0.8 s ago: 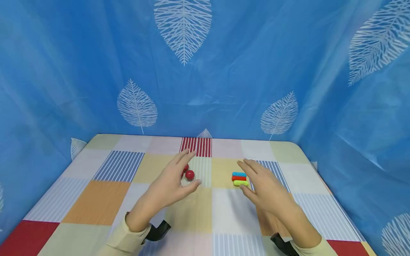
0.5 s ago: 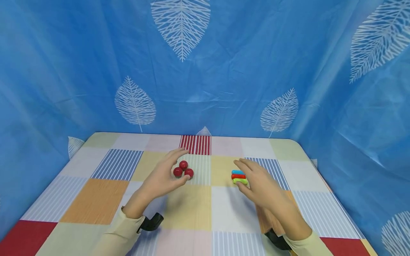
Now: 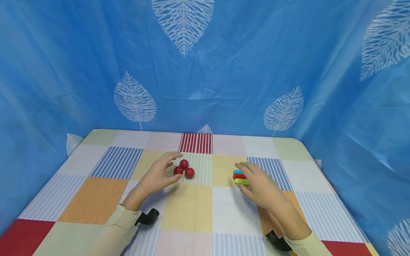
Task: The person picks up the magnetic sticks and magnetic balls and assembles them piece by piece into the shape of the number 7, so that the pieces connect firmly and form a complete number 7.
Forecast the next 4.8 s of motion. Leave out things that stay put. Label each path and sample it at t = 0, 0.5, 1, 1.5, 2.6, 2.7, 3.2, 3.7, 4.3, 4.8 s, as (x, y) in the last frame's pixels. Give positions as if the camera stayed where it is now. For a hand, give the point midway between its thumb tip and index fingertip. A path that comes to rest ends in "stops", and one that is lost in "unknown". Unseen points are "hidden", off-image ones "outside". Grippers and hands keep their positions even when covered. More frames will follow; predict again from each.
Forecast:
red magnetic ball: (178, 171) (179, 170) (176, 174) (176, 180) (187, 195) (187, 195) (189, 197) stops
yellow-green magnetic stick: (242, 181) (242, 181) (241, 181) (242, 183) (239, 189) (238, 190) (233, 192) (223, 196) (212, 199) (202, 202)
left hand: (182, 166) (180, 171) (179, 175) (178, 182) (188, 198) (188, 199) (190, 200) stops
right hand: (238, 175) (239, 176) (241, 182) (243, 187) (241, 192) (240, 192) (235, 194) (225, 198) (215, 201) (206, 205)

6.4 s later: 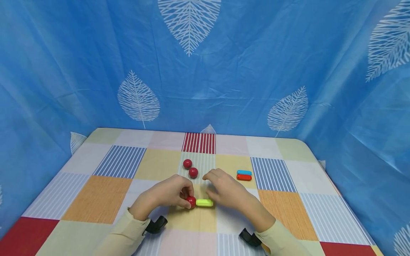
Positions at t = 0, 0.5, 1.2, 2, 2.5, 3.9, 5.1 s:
red magnetic ball: (193, 173) (193, 173) (193, 173) (193, 173) (194, 175) (214, 188) (221, 199)
right hand: (206, 186) (203, 177) (198, 169) (194, 174) (196, 177) (215, 191) (223, 203)

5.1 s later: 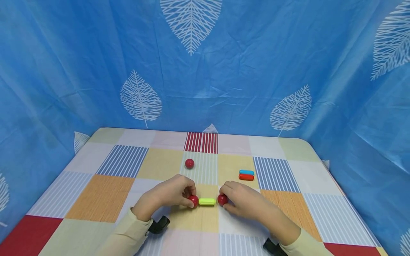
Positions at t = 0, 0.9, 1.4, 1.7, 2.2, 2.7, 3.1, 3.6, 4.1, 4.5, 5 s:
red magnetic stick: (247, 177) (247, 177) (247, 177) (247, 177) (246, 177) (246, 180) (247, 184) (248, 191) (247, 199) (245, 204) (240, 212)
right hand: (224, 202) (222, 207) (234, 191) (243, 183) (249, 180) (248, 183) (247, 186) (249, 193) (247, 201) (245, 207) (242, 213)

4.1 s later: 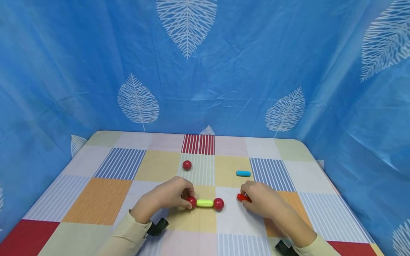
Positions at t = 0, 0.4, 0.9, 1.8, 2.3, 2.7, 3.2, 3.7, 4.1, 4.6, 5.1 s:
red magnetic stick: (243, 198) (241, 203) (237, 211) (230, 218) (225, 219) (221, 223) (216, 221) (214, 217) (214, 220) stops
right hand: (244, 201) (242, 207) (239, 213) (230, 220) (227, 224) (224, 225) (221, 224) (219, 221) (224, 219) (242, 184) (244, 174)

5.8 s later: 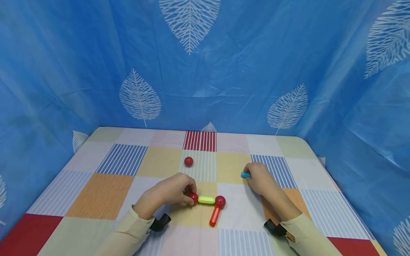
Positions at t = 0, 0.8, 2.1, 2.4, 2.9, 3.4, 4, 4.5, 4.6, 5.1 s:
blue magnetic stick: (246, 175) (246, 184) (238, 194) (232, 197) (221, 206) (208, 217) (198, 228) (195, 233) (195, 234) (198, 230)
right hand: (246, 176) (245, 186) (236, 197) (231, 201) (218, 210) (207, 221) (198, 231) (196, 237) (197, 237) (211, 216)

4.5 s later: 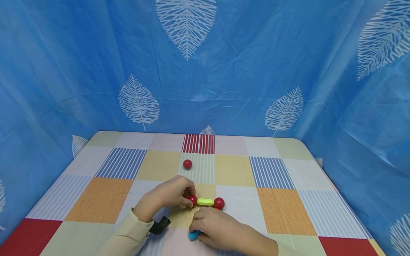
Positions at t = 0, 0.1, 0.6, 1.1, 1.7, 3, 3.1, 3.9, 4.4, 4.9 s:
blue magnetic stick: (194, 235) (194, 235) (197, 231) (197, 231) (200, 228) (208, 228) (208, 229) (196, 229) (190, 230) (187, 228)
right hand: (195, 238) (196, 238) (210, 217) (215, 219) stops

